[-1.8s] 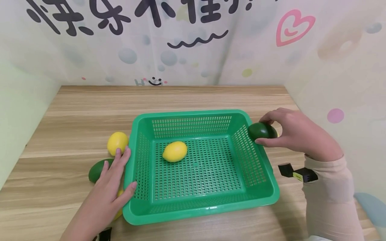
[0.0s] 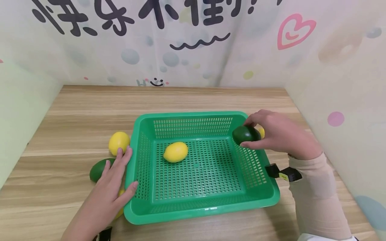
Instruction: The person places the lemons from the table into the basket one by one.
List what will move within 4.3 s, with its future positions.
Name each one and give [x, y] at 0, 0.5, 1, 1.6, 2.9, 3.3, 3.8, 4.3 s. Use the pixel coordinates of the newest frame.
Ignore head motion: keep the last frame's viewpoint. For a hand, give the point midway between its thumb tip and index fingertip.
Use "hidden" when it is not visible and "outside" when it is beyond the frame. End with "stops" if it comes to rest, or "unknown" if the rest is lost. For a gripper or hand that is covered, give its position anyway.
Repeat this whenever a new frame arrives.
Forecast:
dark green lime: [246, 136] [242, 137] [236, 137] [227, 138] [219, 137] [216, 138] [211, 139] [205, 145]
right hand: [243, 139] [239, 140] [233, 139] [225, 140] [217, 140] [213, 141] [210, 142] [203, 149]

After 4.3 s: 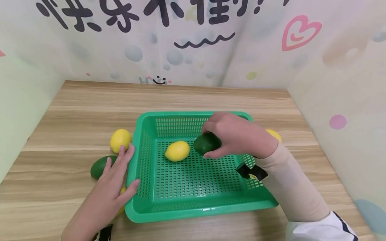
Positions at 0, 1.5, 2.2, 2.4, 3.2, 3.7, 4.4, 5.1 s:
dark green lime: [207, 145] [193, 158] [189, 164] [189, 165] [186, 170] [183, 171] [182, 170] [180, 172]
right hand: [206, 148] [194, 161] [190, 166] [190, 167] [187, 172] [185, 173] [181, 173] [180, 174]

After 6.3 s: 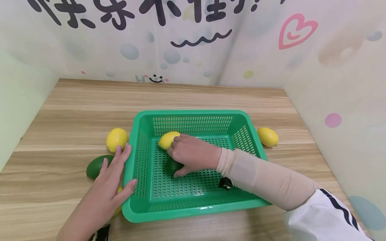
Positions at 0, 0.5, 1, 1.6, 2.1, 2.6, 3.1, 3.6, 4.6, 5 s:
right hand: [176, 167] [175, 167] [178, 166] [181, 162] [185, 155] [188, 148] [200, 142] [212, 135] [232, 130] [241, 130]

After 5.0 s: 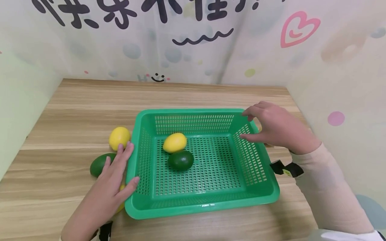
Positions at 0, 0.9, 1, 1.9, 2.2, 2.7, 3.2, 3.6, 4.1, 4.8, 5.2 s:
right hand: [242, 128] [261, 126] [262, 127] [269, 131] [270, 132] [272, 135] [270, 136] [269, 137] [273, 135] [275, 136] [277, 135]

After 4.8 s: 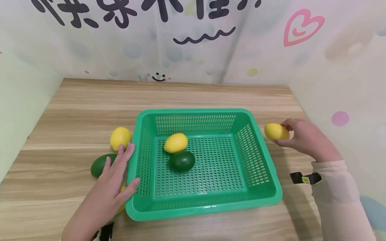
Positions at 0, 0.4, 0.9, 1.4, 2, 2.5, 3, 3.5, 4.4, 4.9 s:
yellow lemon: [277, 133] [278, 131] [278, 128] [275, 125] [267, 121] [262, 120] [255, 120] [249, 120] [240, 121] [236, 121]
right hand: [277, 136] [279, 135] [279, 131] [277, 128] [269, 124] [264, 124] [257, 123] [251, 124] [243, 123] [237, 124]

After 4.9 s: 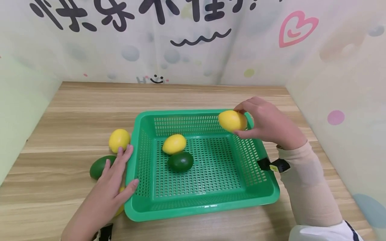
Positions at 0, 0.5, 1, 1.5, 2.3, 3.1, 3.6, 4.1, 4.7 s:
yellow lemon: [233, 121] [226, 124] [222, 128] [218, 129] [213, 134] [204, 142] [200, 146] [197, 150] [192, 158]
right hand: [235, 124] [229, 126] [225, 131] [220, 132] [215, 136] [207, 143] [203, 147] [200, 151] [197, 158]

